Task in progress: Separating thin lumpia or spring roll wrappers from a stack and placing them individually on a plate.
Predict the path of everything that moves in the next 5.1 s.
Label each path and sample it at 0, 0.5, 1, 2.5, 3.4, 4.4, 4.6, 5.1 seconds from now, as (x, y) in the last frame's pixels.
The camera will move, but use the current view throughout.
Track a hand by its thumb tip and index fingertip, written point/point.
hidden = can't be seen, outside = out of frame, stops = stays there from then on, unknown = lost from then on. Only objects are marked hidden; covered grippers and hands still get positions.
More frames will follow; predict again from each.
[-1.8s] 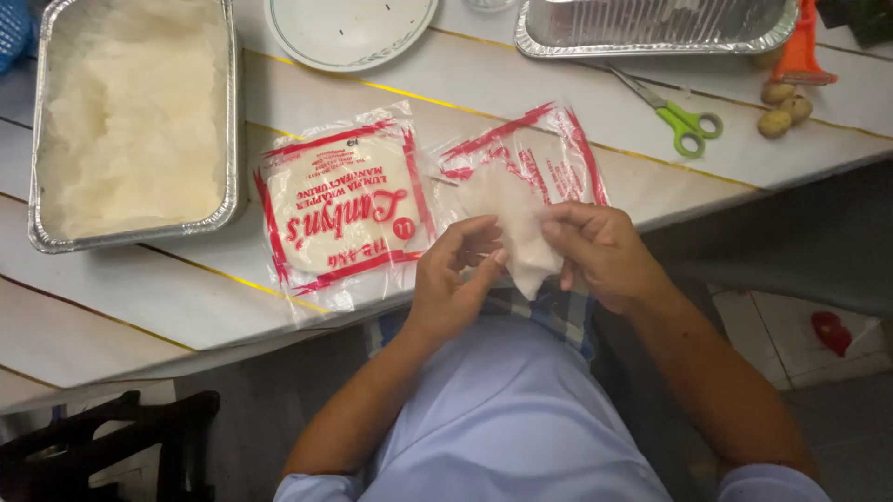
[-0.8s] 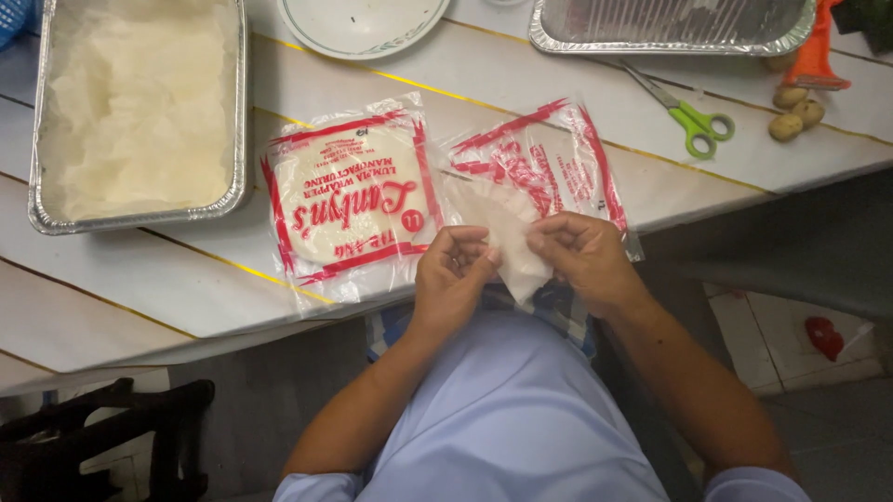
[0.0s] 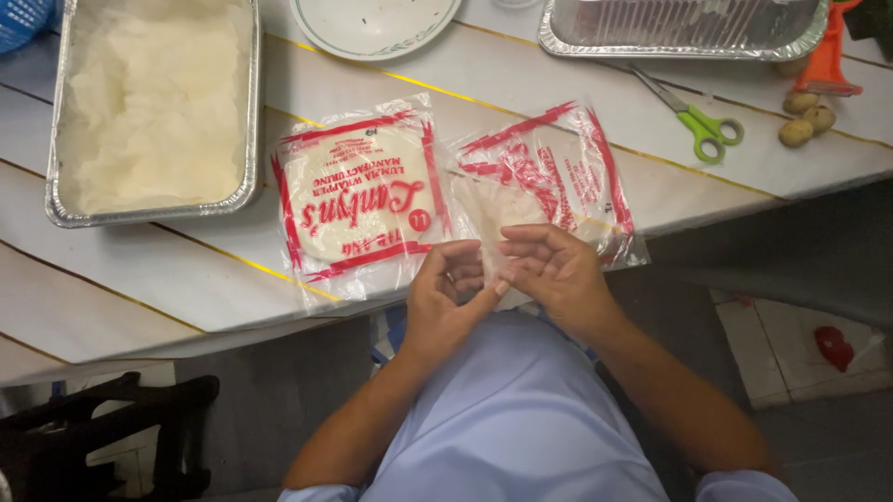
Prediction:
thin white lumpia wrapper: (500, 230) (491, 230) (490, 224) (514, 231) (510, 211) (517, 223) stops
left hand: (505, 285)/(476, 243) (463, 285)/(450, 259) (468, 272)/(457, 248) (492, 210)/(493, 206) (525, 254)/(520, 251) (555, 276)/(548, 275) (568, 274)/(561, 268) (561, 268)/(553, 263)
right hand: (504, 275)/(508, 228) (478, 278)/(484, 235) (481, 277)/(495, 230) (515, 206)/(515, 192) (554, 237)/(567, 218) (564, 260)/(569, 245) (569, 261)/(575, 244) (568, 267)/(574, 251)

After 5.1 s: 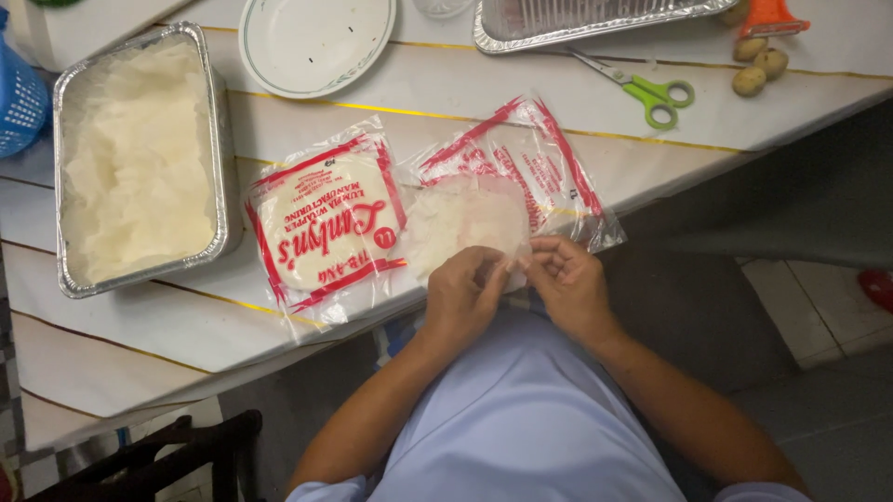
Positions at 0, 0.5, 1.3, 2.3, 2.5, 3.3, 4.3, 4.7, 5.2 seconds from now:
left hand: (507, 263)/(500, 259) (500, 255)/(501, 250) (497, 267)/(493, 250) (494, 253)/(494, 255) (490, 255)/(493, 257) (499, 254)/(499, 256) stops
right hand: (522, 260)/(528, 243) (523, 268)/(529, 241) (519, 279)/(519, 257) (517, 256)/(517, 253) stops

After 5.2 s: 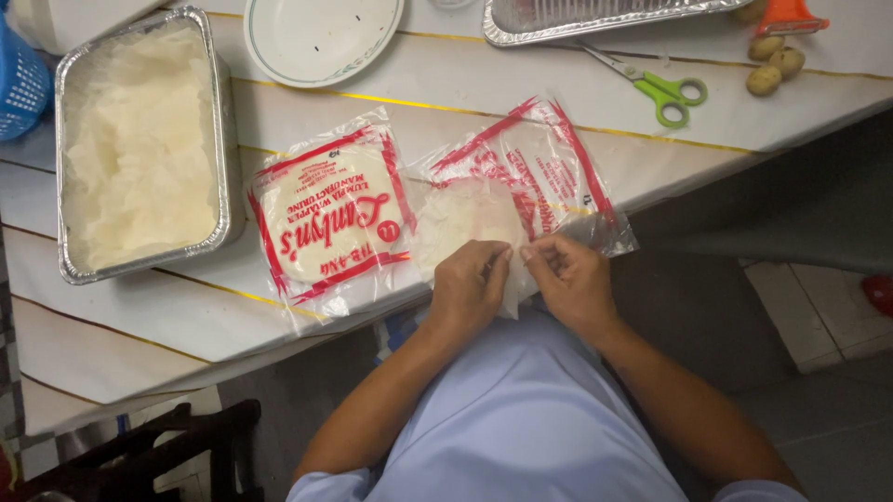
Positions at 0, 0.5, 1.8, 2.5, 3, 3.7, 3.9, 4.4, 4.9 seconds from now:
left hand: (506, 251)/(504, 248) (510, 255)/(506, 240) (509, 253)/(507, 249) (510, 260)/(506, 239) (507, 263)/(503, 260) (511, 271)/(502, 267) (505, 264)/(503, 265) (499, 260)/(497, 261) (495, 256)/(494, 258)
right hand: (530, 250)/(527, 251) (525, 254)/(522, 257) (527, 249)/(525, 252) (529, 249)/(523, 257) (519, 260)/(522, 257) (537, 247)/(536, 255) (512, 264)/(519, 263) (520, 265)/(527, 269) (525, 264)/(529, 267)

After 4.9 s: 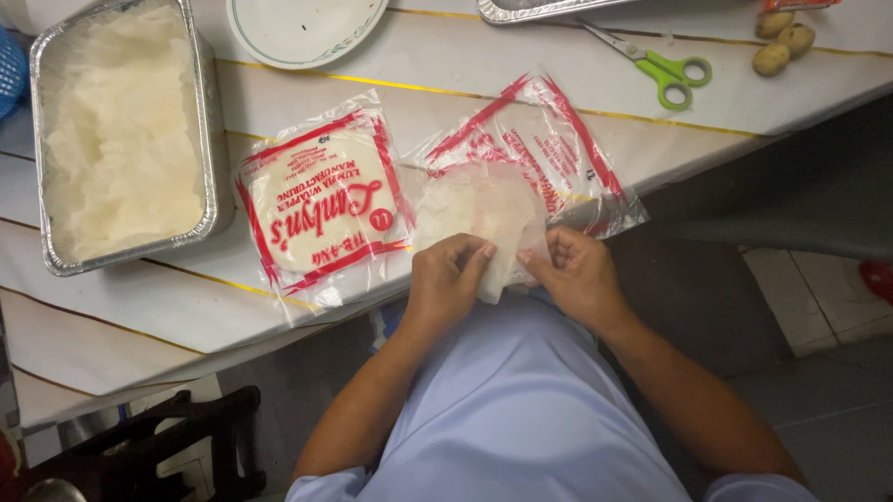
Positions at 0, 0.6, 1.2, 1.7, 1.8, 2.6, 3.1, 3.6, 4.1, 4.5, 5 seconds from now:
thin white lumpia wrapper: (483, 219) (483, 220) (487, 220) (503, 229) (498, 233) (512, 163) (489, 211) (477, 219) stops
left hand: (490, 246)/(488, 248) (495, 260)/(491, 258) (491, 252)/(485, 250) (489, 233)/(498, 232) (493, 229)/(502, 228) (475, 209)/(455, 161) (477, 231)/(465, 205) (455, 245)/(453, 242) (455, 243)/(454, 244) (448, 245)/(448, 251) (447, 242)/(445, 241)
right hand: (520, 254)/(525, 257) (511, 259)/(520, 254) (515, 260)/(520, 255) (512, 243)/(521, 185) (500, 240)/(505, 206) (514, 166)/(540, 171) (476, 229)/(488, 225) (468, 238)/(471, 236) (470, 234)/(471, 238) (458, 233)/(465, 233) (461, 235)/(465, 237)

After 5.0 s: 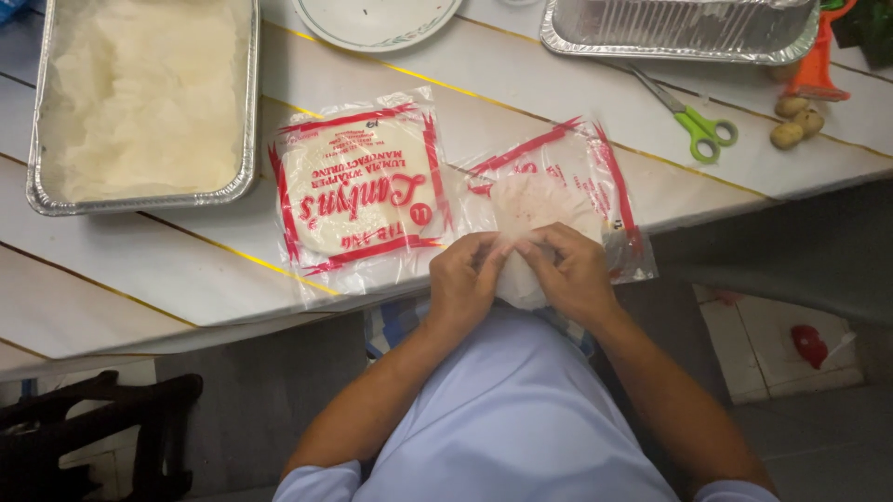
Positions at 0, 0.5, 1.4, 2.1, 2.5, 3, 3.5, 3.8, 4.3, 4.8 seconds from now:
left hand: (508, 243)/(502, 242) (504, 245)/(501, 244) (505, 248)/(502, 245) (504, 241)/(503, 240) (523, 223)/(509, 212) (514, 217)/(513, 217) (508, 219)/(507, 221) (507, 220)/(506, 220) (523, 210)/(523, 223) (518, 206)/(519, 219)
right hand: (519, 239)/(519, 242) (526, 243)/(533, 249) (521, 243)/(522, 253) (534, 232)/(530, 241) (534, 218)/(536, 222) (537, 215)/(536, 223) (542, 213)/(544, 228) (541, 214)/(546, 228) (544, 206)/(548, 225) (550, 204)/(551, 228)

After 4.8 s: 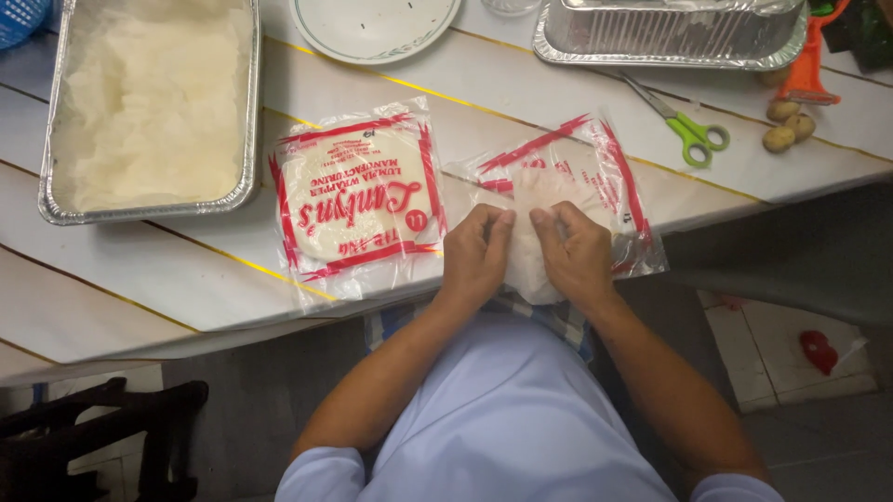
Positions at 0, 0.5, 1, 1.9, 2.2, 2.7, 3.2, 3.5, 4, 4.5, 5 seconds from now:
left hand: (508, 211)/(509, 224) (512, 213)/(514, 226) (507, 212)/(511, 227) (512, 204)/(516, 218) (508, 205)/(512, 215) (523, 204)/(524, 215) (513, 200)/(516, 214) (511, 202)/(514, 216) (531, 207)/(529, 218) (528, 206)/(529, 218) (521, 208)/(525, 221)

